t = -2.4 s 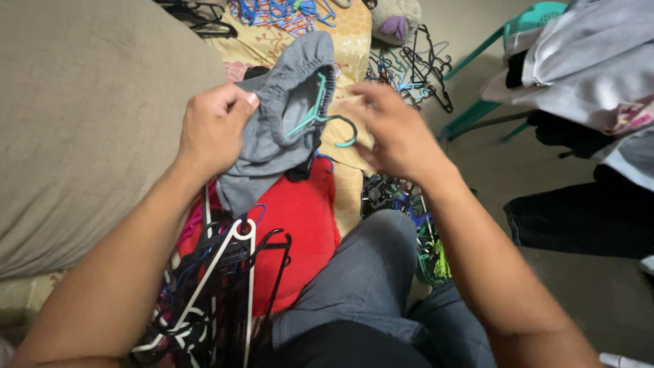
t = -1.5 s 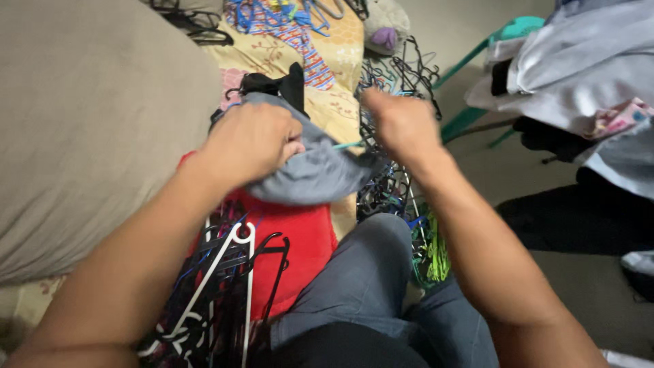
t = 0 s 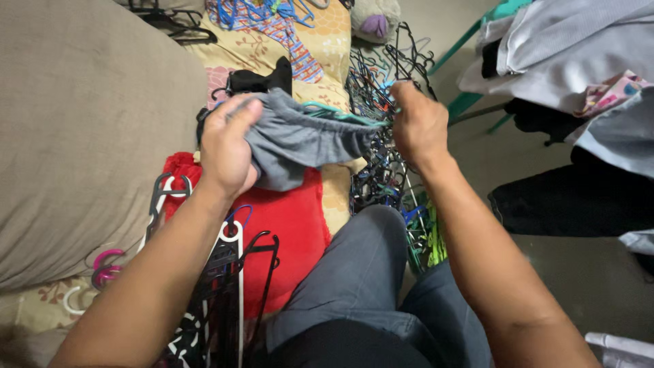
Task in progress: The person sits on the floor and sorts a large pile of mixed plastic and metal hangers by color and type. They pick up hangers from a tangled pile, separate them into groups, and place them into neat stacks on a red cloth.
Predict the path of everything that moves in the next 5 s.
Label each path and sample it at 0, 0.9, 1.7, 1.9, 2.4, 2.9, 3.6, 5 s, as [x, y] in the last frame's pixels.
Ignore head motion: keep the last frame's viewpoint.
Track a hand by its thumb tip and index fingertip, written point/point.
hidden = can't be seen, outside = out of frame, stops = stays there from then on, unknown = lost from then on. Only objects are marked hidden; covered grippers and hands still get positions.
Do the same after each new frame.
gray shorts: [294, 138] [263, 133] [246, 143] [247, 164] [260, 165] [276, 156] [314, 38] outside
teal plastic hanger: [342, 114] [432, 194] [348, 118] [337, 129] [365, 112] [385, 112] outside hidden
black garment: [263, 80] [263, 80] [296, 96] [310, 108] [316, 130] [352, 117] outside hidden
small bunch of blue and black hangers: hidden hidden [306, 52] [324, 55] [334, 64] [348, 43] outside hidden
left hand: [255, 104]/[261, 106] [243, 88]/[206, 92] [260, 87]/[256, 48] [283, 94]/[279, 55] [294, 108]/[292, 68] [330, 63]/[327, 57] outside unknown
right hand: [407, 107]/[394, 89] [411, 111]/[392, 116] [311, 47]/outside [319, 50]/[338, 12] [367, 39]/[362, 33] [384, 35]/[372, 14] outside unknown

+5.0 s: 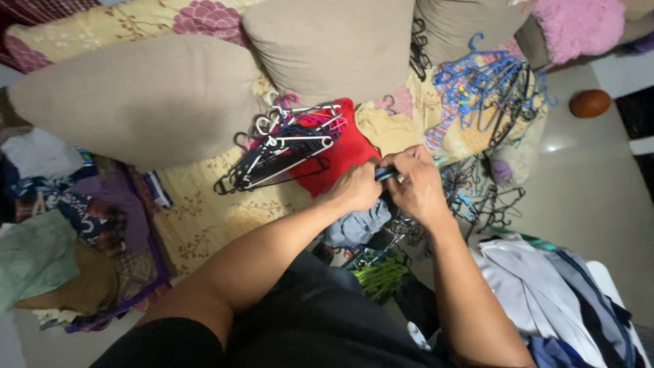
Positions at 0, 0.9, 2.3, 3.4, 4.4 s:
gray shorts: [358, 223] [295, 151] [275, 120] [284, 89] hidden
teal plastic hanger: hidden [402, 144] [290, 112] stops
black garment: hidden hidden [304, 166] [316, 134] [334, 118]
small bunch of blue and black hangers: [386, 172] [352, 145] [298, 93] hidden hidden
left hand: [378, 179]/[375, 166] [352, 163]/[345, 147] [273, 88]/[272, 92] [285, 59]/[283, 62] [328, 117]/[336, 125]
right hand: [389, 177]/[385, 165] [346, 144]/[347, 134] [312, 163]/[312, 162] [360, 126]/[361, 119] [397, 130]/[389, 131]

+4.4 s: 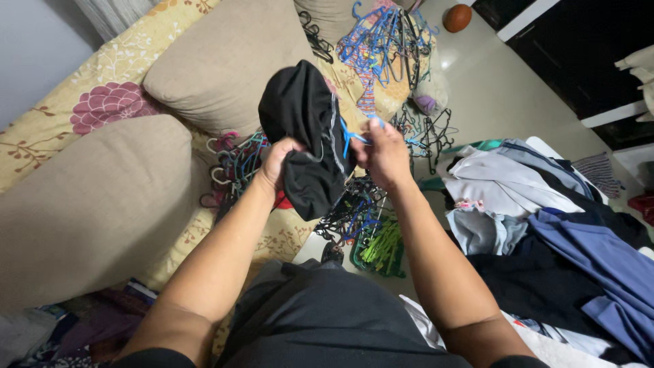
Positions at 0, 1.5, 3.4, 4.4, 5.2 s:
black garment: [304, 138] [300, 251] hidden hidden hidden
blue plastic hanger: [354, 137] [276, 167] [250, 155] stops
left hand: [298, 141]/[308, 144] [304, 229]/[296, 224] [458, 134]/[460, 111] [345, 174]/[345, 165] [332, 184]/[333, 178]
right hand: [373, 122]/[365, 126] [291, 128]/[284, 121] unknown

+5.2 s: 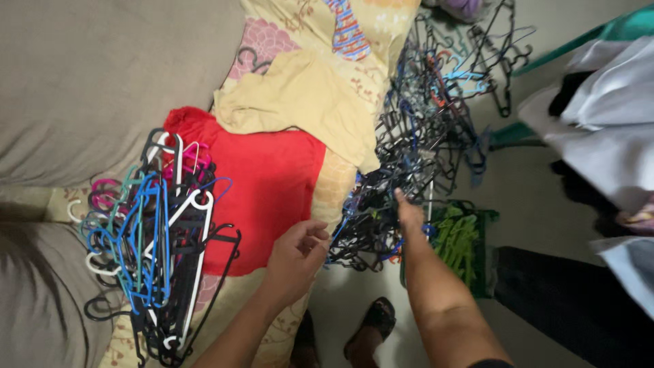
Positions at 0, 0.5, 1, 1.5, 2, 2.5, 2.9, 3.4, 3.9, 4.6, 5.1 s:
tangled bunch of mixed hangers: [378, 215] [381, 210] [387, 210] [381, 238] [278, 302] hidden outside outside outside outside outside
left hand: [323, 245]/[322, 228] [331, 256]/[331, 238] [340, 248]/[339, 235] [336, 213]/[337, 188] outside/[131, 281] unknown
right hand: [390, 195]/[412, 207] [398, 186]/[398, 192] [398, 204]/[393, 205] [417, 218]/[413, 223] [362, 315]/[346, 302] unknown

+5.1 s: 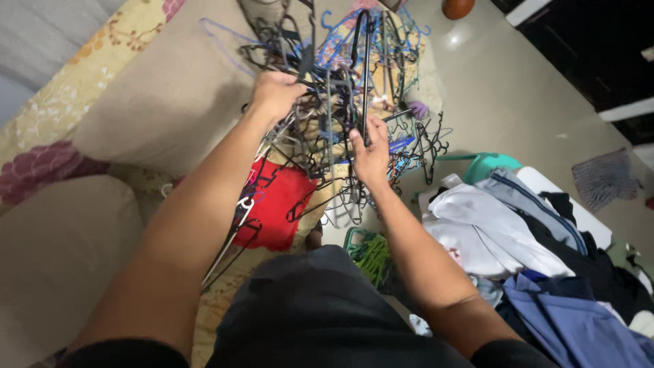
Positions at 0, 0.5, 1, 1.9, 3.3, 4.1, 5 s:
tangled bunch of mixed hangers: [322, 118] [308, 81] [286, 107] [263, 107] [306, 110] [307, 130] [308, 138]
maroon plastic hanger: [342, 106] [334, 102] [297, 92] [266, 67] [271, 48] [308, 44] [296, 11]
left hand: [302, 87]/[300, 84] [250, 59]/[248, 52] [253, 110]/[240, 100] [235, 103]/[231, 101] [319, 123]/[290, 84] outside [301, 95]/[296, 95]
right hand: [353, 134]/[359, 119] [364, 54]/[361, 51] [322, 115]/[323, 107] [283, 99]/[289, 90] [347, 56]/[346, 42] [322, 72]/[328, 34] [330, 40]/[334, 42]

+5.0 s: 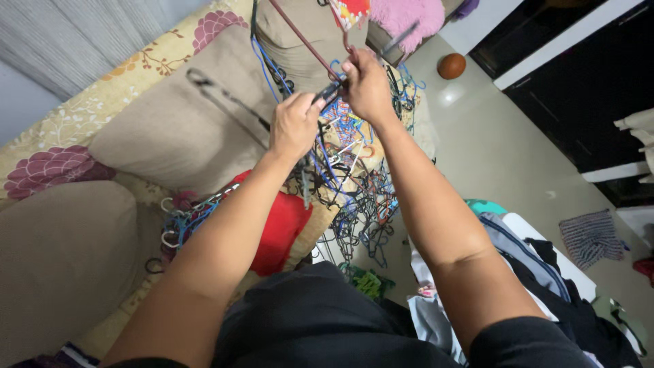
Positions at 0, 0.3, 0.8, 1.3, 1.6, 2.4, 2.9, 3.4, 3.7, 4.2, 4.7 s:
tangled bunch of mixed hangers: [312, 158] [292, 115] stops
maroon plastic hanger: [322, 36] [354, 28] [335, 77] [271, 111] [189, 159] [198, 147] [194, 158] [253, 112] [255, 117] [246, 130] [246, 119]
black plastic hanger: hidden [285, 5] [283, 51] [207, 114] [167, 147] [73, 146] [100, 132] [197, 222] [198, 215] [201, 217] [196, 214]
left hand: [320, 100]/[315, 101] [282, 104]/[277, 111] [266, 67]/[235, 27] [186, 92]/[185, 88] [147, 169]/[153, 167] [109, 175]/[106, 169] [106, 165]/[113, 164] [183, 202]/[180, 207] [193, 200]/[187, 200] [197, 200]/[189, 199] [179, 201]/[172, 196]
right hand: [347, 61]/[350, 63] [384, 62]/[381, 67] [400, 114]/[394, 118] [334, 134]/[328, 135] [267, 169]/[262, 172] [284, 158]/[273, 164] [277, 168]/[267, 172] [314, 147]/[308, 148] [313, 150]/[307, 153] [305, 158]/[298, 159] [300, 154]/[294, 155]

